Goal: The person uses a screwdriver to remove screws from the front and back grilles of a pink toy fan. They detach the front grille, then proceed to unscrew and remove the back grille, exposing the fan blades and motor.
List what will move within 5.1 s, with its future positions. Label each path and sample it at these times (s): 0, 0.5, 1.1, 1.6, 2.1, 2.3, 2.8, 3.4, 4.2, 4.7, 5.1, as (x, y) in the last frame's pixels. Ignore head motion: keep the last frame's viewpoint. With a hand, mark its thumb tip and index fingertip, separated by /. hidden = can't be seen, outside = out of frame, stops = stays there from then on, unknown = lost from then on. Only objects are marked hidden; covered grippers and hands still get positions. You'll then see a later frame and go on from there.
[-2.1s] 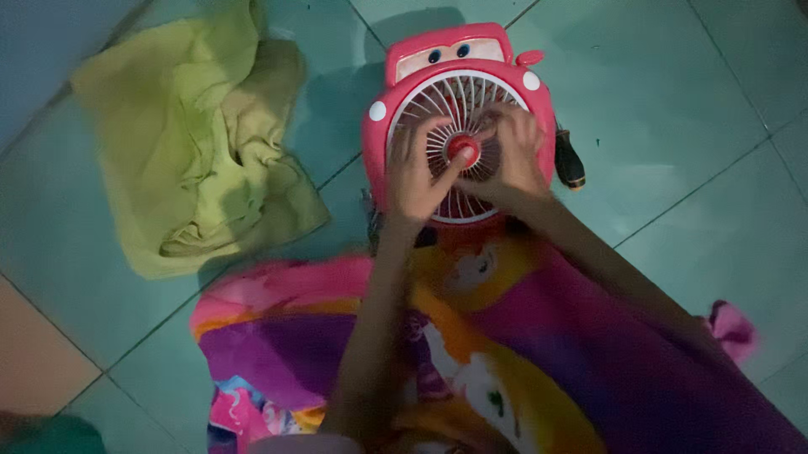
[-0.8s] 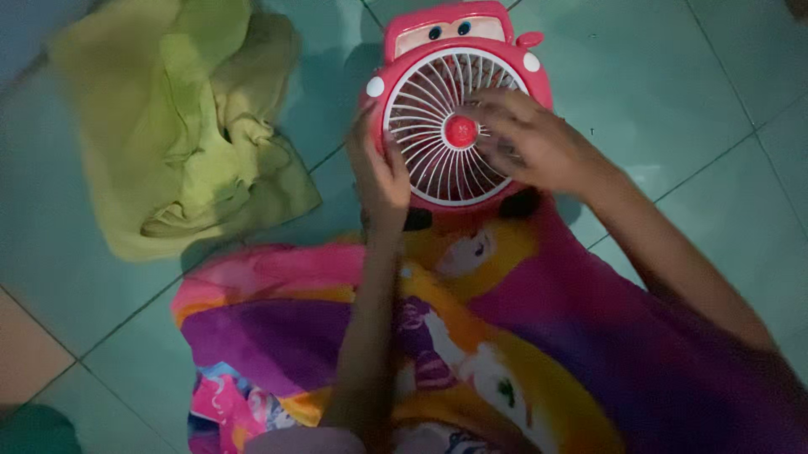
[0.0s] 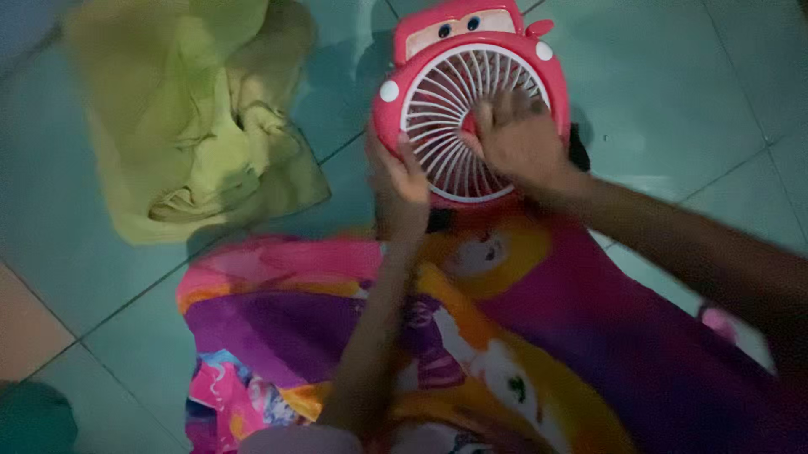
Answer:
pink car-shaped toy fan: (471, 110) (474, 112) (475, 120) (471, 120) (474, 88) (479, 49) (481, 53) (479, 108) (491, 91) (479, 84) (475, 86)
left hand: (401, 134)/(370, 117) (404, 135)/(369, 120) (402, 147)/(376, 143) (394, 121)/(369, 103) (405, 72)/(392, 42) (403, 40)/outside (402, 109)/(386, 64) (430, 111)/(405, 79) (407, 89)/(383, 70) (506, 127)/(495, 90) (503, 126)/(492, 90)
right hand: (459, 135)/(490, 99) (469, 144)/(498, 101) (465, 145)/(491, 129) (568, 84)/(574, 66) (542, 104)/(555, 55) (552, 85)/(567, 19) (549, 103)/(568, 75) (550, 147)/(549, 130) (616, 69)/(621, 85) (569, 136)/(574, 128) (555, 135)/(555, 127)

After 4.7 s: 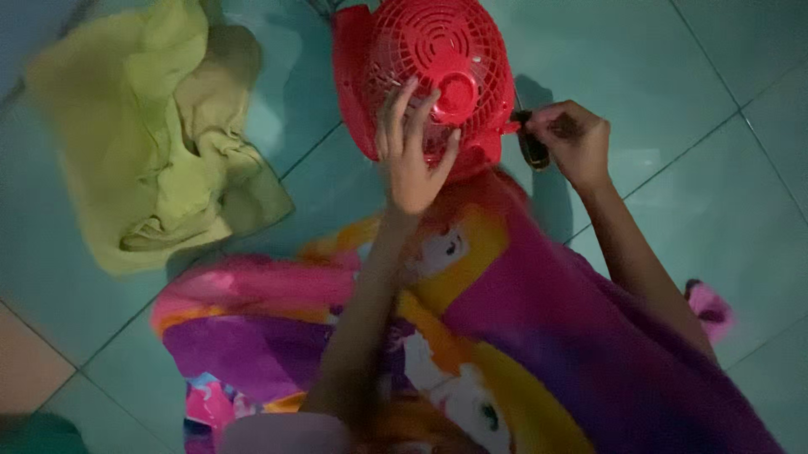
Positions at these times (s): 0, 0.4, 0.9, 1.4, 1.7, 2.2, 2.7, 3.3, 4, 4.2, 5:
pink car-shaped toy fan: (427, 82) (426, 82) (425, 90) (423, 88) (423, 91) (423, 91) (421, 94) (423, 96) (420, 90) (416, 93) (410, 92)
black and yellow screwdriver: (530, 141) (530, 141) (530, 141) (565, 126) (663, 112) (632, 64) (622, 58) (616, 60) (608, 74) (592, 120) (510, 131)
left hand: (454, 128)/(435, 92) (455, 125)/(435, 91) (459, 130)/(440, 95) (466, 78)/(458, 54) (456, 80)/(457, 43) (466, 97)/(452, 47) (470, 100)/(453, 49) (471, 95)/(454, 48) (480, 97)/(462, 42) (473, 73)/(478, 41) (468, 81)/(458, 44)
right hand: (533, 125)/(538, 117) (518, 126)/(517, 118) (515, 143)/(525, 120) (561, 151)/(582, 129) (686, 120)/(676, 111) (612, 74)/(596, 80) (591, 73)/(580, 81) (590, 72)/(577, 89) (538, 96)/(597, 65) (545, 123)/(569, 90) (562, 144)/(585, 127)

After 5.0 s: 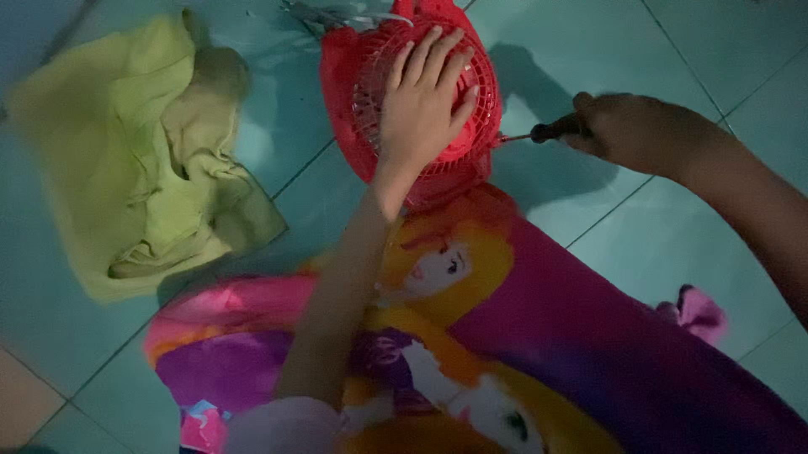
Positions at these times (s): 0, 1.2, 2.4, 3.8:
right hand: (570, 144)/(592, 125) (566, 136)/(590, 118) (578, 130)/(585, 117) (564, 134)/(584, 150)

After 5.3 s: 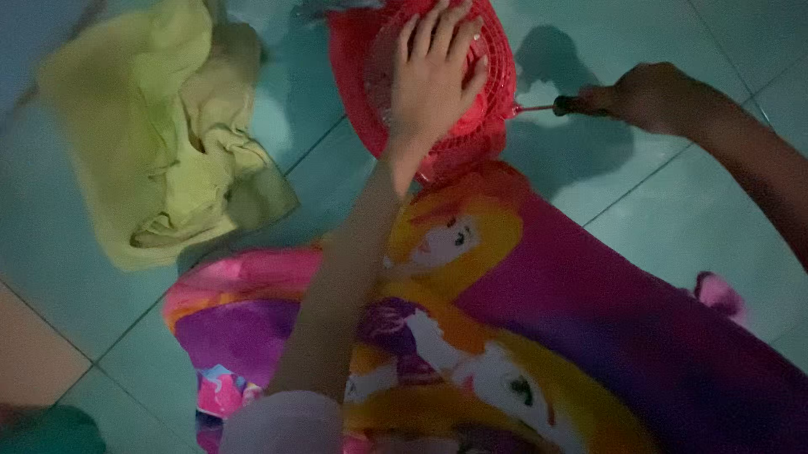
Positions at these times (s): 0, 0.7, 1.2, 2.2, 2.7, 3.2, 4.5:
pink car-shaped toy fan: (424, 79) (421, 70) (427, 73) (440, 80) (430, 71) (413, 74) (426, 56)
black and yellow screwdriver: (574, 105) (590, 100) (599, 88) (624, 100) stops
left hand: (481, 57)/(471, 16) (489, 59)/(465, 14) (470, 45)/(456, 4) outside (377, 136)/(355, 110) (401, 152)/(344, 95) (486, 100)/(459, 56)
right hand: (580, 104)/(591, 110) (580, 131)/(593, 92) (580, 112)/(581, 97) (535, 159)/(527, 166) (555, 71)/(550, 67) (531, 113)/(528, 113) (510, 89)/(522, 88)

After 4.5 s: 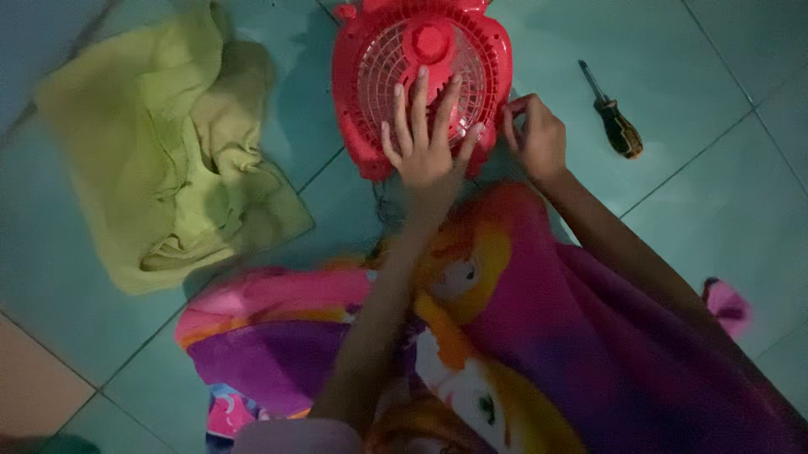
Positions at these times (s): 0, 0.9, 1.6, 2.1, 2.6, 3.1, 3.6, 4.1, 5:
black and yellow screwdriver: (615, 121) (615, 121) (615, 121) (615, 121) (607, 119) (618, 118) (632, 96) (410, 150) (310, 123)
left hand: (481, 126)/(454, 84) (481, 122)/(453, 84) (481, 121)/(452, 83) (477, 118)/(448, 81) (475, 118)/(447, 79) (475, 117)/(441, 77) (382, 143)/(336, 129) (366, 138)/(366, 115) (367, 144)/(367, 126)
right hand: (505, 109)/(516, 109) (504, 120)/(505, 104) (501, 122)/(505, 110) (500, 113)/(502, 107) (601, 141)/(642, 107) (615, 132)/(625, 121) (675, 92)/(662, 114) (437, 149)/(457, 119) (358, 122)/(370, 96)

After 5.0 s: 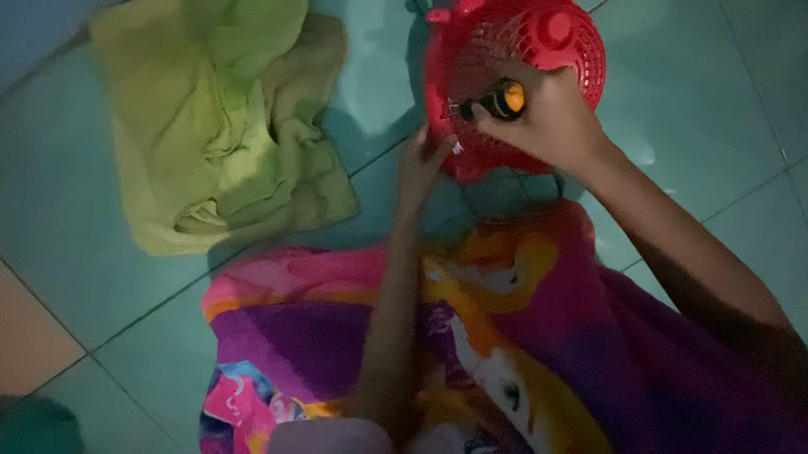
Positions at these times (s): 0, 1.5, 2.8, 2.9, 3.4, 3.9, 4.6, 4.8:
pink car-shaped toy fan: (509, 83) (517, 81) (508, 65) (506, 67) (497, 72) stops
black and yellow screwdriver: (489, 105) (523, 146) (557, 142) (562, 144) (578, 139) (563, 142) (570, 138) (568, 145)
left hand: (454, 137)/(448, 119) (511, 162)/(483, 132) (476, 116)/(424, 88) (474, 122)/(424, 90) (470, 133)/(420, 100) (467, 132)/(424, 102) stops
right hand: (477, 113)/(493, 90) (518, 142)/(551, 115) (541, 161)/(547, 124) (550, 160)/(539, 126) (566, 148)/(566, 118) (557, 156)/(563, 129) (554, 141)/(587, 128) (560, 165)/(558, 150)

